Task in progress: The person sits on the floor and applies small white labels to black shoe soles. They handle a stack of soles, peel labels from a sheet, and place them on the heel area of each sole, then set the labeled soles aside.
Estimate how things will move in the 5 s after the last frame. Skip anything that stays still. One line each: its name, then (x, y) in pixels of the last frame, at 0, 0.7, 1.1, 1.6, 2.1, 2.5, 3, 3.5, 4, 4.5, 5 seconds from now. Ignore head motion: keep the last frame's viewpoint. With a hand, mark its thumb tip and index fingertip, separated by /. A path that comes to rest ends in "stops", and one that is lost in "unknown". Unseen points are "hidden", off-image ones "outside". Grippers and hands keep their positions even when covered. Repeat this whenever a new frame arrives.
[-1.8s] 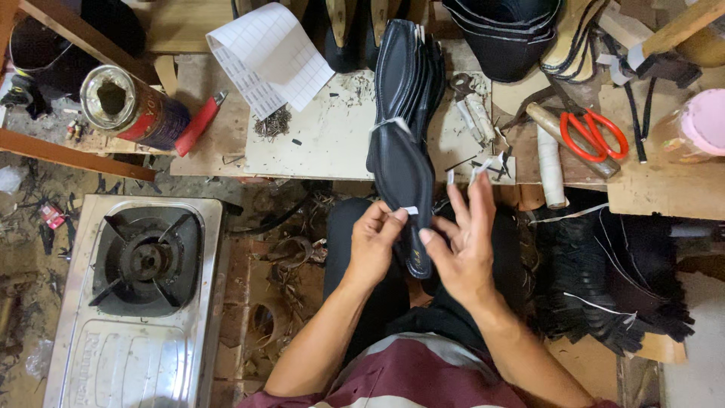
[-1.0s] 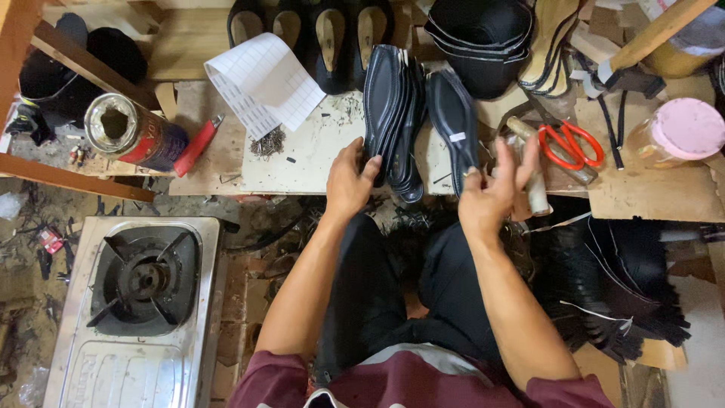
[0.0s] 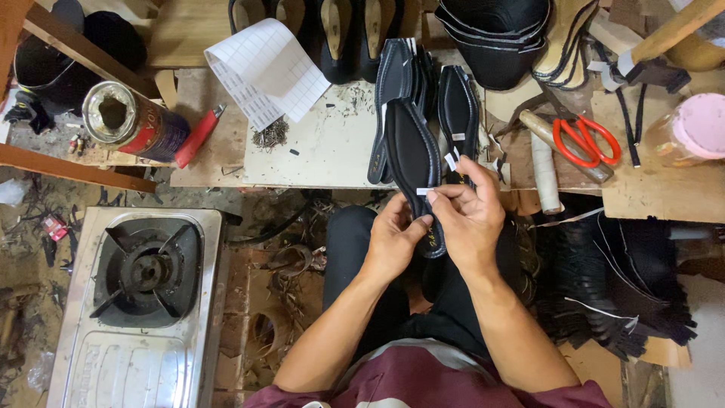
black shoe sole: (415, 172) (424, 178) (471, 135) (469, 124) (469, 124) (469, 124) (469, 124) hidden hidden hidden hidden
black shoe sole: (391, 102) (391, 102) (391, 102) (379, 104) (418, 165) (426, 170) (426, 176) (471, 124) stops
black shoe sole: hidden hidden hidden hidden (388, 110) (388, 110) (388, 110) (390, 109) (374, 119) (423, 172) (427, 176)
left hand: (430, 218)/(428, 192) (430, 230)/(428, 204) (387, 193)/(379, 170) (386, 153)/(378, 137) (424, 219)/(425, 198) (429, 224)/(428, 203) (429, 231)/(430, 207) (384, 177)/(373, 158) (392, 173)/(388, 159) (434, 232)/(431, 203) (436, 237)/(436, 208)
right hand: (434, 196)/(462, 162) (430, 203)/(470, 159) (475, 155)/(522, 117) (478, 172)/(501, 144) (432, 192)/(451, 154) (434, 193)/(454, 156) (433, 200)/(468, 162) (473, 141)/(518, 102) (468, 195)/(470, 190) (440, 200)/(438, 196) (436, 202)/(442, 196)

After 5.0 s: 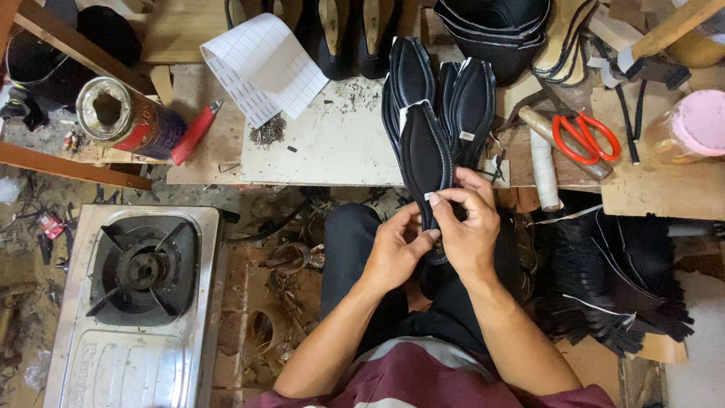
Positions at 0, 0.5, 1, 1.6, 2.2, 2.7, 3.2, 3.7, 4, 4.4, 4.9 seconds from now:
white label sheet: (264, 67) (264, 67) (264, 67) (356, 165) (381, 270) (394, 250) (389, 227) (370, 229) (374, 229) stops
black shoe sole: (426, 172) (431, 171) (472, 125) stops
left hand: (435, 234)/(435, 204) (428, 239)/(425, 211) (317, 136)/(288, 114) (340, 200)/(343, 201) (324, 232)/(333, 217) (328, 228)/(316, 195) (373, 259)/(384, 251) (385, 265)/(390, 260) (386, 252)/(387, 255) (394, 255)/(393, 256) (390, 253)/(395, 253)
right hand: (435, 199)/(442, 193) (446, 188)/(457, 168) (461, 169)/(484, 139) (433, 231)/(434, 207) (443, 285)/(409, 268) (434, 268)/(428, 252) (420, 257)/(419, 239) (406, 278)/(407, 262) (406, 276)/(407, 265) (413, 274)/(413, 266) (411, 281)/(412, 259)

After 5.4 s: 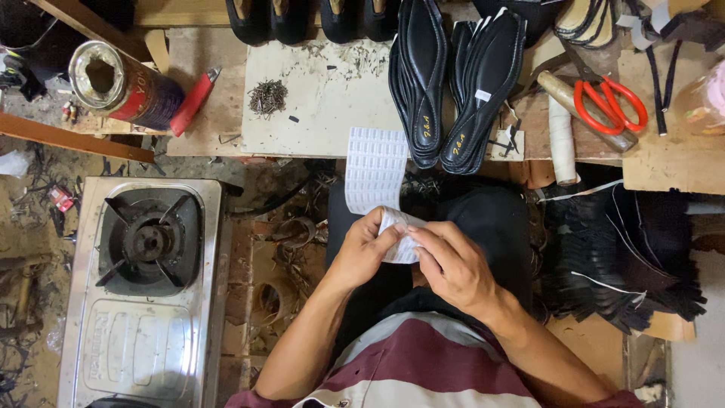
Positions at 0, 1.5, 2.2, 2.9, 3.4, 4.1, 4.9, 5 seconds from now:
white label sheet: (378, 193) (312, 28) (305, 63) stops
stack of black soles: (418, 82) (418, 82) (418, 82) (415, 87) (400, 130) (422, 174) (399, 164) (398, 164)
black shoe sole: (424, 75) (424, 75) (424, 75) (423, 82) (407, 135) (443, 177) (415, 165) (424, 165)
left hand: (403, 225)/(406, 229) (315, 65)/(309, 33) (412, 102)/(369, 78) (422, 109)/(393, 86) (412, 171)/(400, 141) (447, 212)/(426, 175) (416, 207)/(405, 176) (414, 213)/(410, 180)
right hand: (417, 247)/(413, 227) (442, 250)/(451, 217) (448, 238)/(456, 210) (472, 226)/(485, 199) (481, 206)/(514, 168) (454, 195)/(485, 162) (424, 230)/(448, 193) (418, 234)/(448, 194)

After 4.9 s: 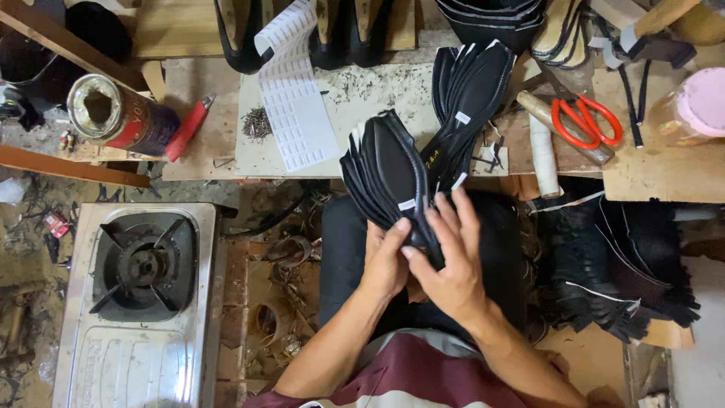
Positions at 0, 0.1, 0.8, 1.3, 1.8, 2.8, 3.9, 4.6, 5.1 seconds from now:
stack of black soles: (385, 184) (385, 183) (365, 176) (357, 183) (372, 185) (370, 194) (378, 191) (347, 202) (360, 195)
black shoe sole: (401, 184) (409, 183) (416, 152) (461, 101) (457, 97) hidden hidden hidden hidden
black shoe sole: hidden hidden (392, 166) (392, 163) (411, 169) (453, 109) (445, 100) stops
black shoe sole: hidden hidden hidden (342, 172) (365, 172) (374, 198) (381, 182) (355, 118) (355, 118)
black shoe sole: hidden hidden hidden hidden hidden hidden hidden (370, 200) (389, 191)
left hand: (404, 224)/(393, 195) (402, 231)/(398, 198) (399, 213)/(392, 182) (392, 210)/(383, 185) (409, 219)/(395, 189) (394, 229)/(395, 200) (407, 229)/(400, 200) (373, 238)/(371, 203) (390, 231)/(379, 201)
right hand: (413, 247)/(432, 210) (407, 251)/(433, 212) (424, 204)/(450, 154) (471, 145)/(519, 98) (425, 188)/(455, 145) (459, 130)/(520, 81) (410, 210)/(424, 171) (429, 118)/(475, 74) (403, 210)/(401, 208)

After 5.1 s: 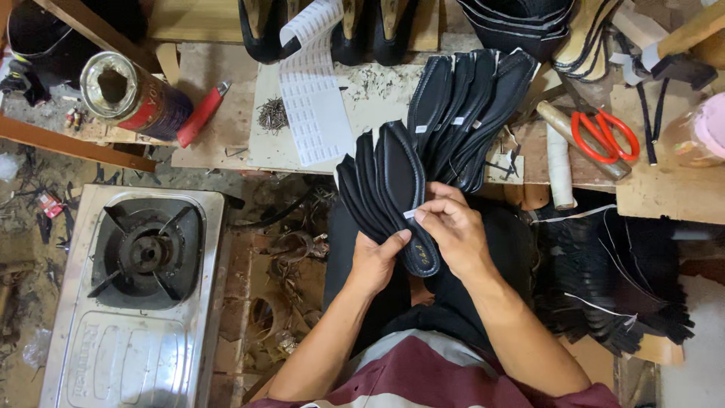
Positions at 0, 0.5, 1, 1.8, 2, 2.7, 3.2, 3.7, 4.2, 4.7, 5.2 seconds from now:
white label sheet: (314, 85) (314, 85) (314, 85) (314, 85) (314, 85) (315, 87) (311, 96) (313, 96) (316, 100) (321, 107) (321, 107)
stack of black soles: (379, 197) (386, 199) (382, 203) (453, 302) (432, 304) (432, 304) (432, 304) (432, 304) (432, 304) (432, 304) (411, 252)
black shoe sole: (406, 195) (411, 195) (409, 201) (436, 112) stops
black shoe sole: hidden hidden hidden hidden (428, 302) (428, 302) (428, 302) (428, 302) (428, 302) (428, 302) (414, 252)
left hand: (406, 235)/(397, 205) (416, 238)/(410, 212) (405, 240)/(404, 215) (440, 307)/(438, 264) (370, 216)/(359, 198) (324, 147)/(322, 144) (324, 165)/(328, 153) (323, 164)/(327, 158) (323, 170)/(327, 166) (417, 269)/(412, 241) (407, 268)/(407, 245)
right hand: (420, 215)/(419, 213) (416, 217)/(424, 212) (412, 217)/(422, 197) (460, 184)/(477, 156) (459, 210)/(465, 189) (377, 224)/(376, 201) (353, 184)/(349, 163) (347, 184)/(342, 175) (348, 200)/(344, 197) (415, 202)/(420, 192) (497, 227)/(509, 217)

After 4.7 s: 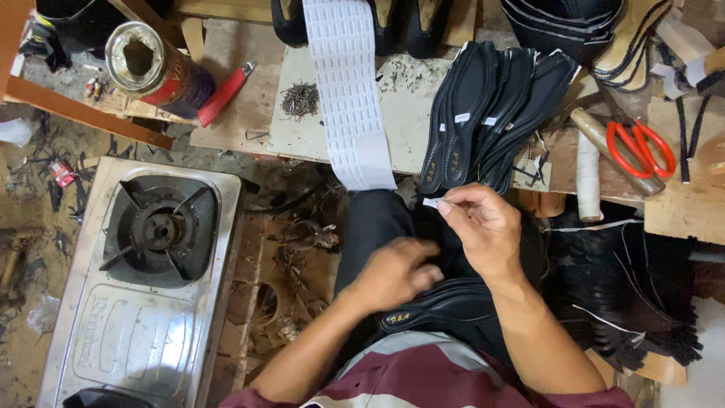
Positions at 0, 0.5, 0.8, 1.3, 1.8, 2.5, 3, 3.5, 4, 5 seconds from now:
stack of black soles: (444, 309) (429, 257) (401, 224) (415, 223) (420, 221) (420, 231) (432, 223) (437, 219) (443, 225) (459, 107)
black shoe sole: (442, 307) (432, 257) (406, 222) (427, 222) (431, 220) (459, 222) hidden hidden hidden hidden
left hand: (436, 275)/(432, 246) (425, 273)/(426, 249) (410, 258)/(409, 225) (418, 263)/(419, 218) (422, 264)/(418, 217) (414, 260)/(418, 242) (430, 255)/(433, 232) (436, 258)/(438, 231) (437, 263)/(436, 234) (433, 166)/(433, 147)
right hand: (441, 207)/(448, 198) (527, 240)/(540, 231) (453, 253)/(459, 237) (445, 243)/(451, 218) (440, 242)/(466, 208) (458, 243)/(490, 201) (453, 254)/(452, 247) (451, 250)/(449, 242) (449, 249)/(474, 224) (442, 146)/(508, 102)

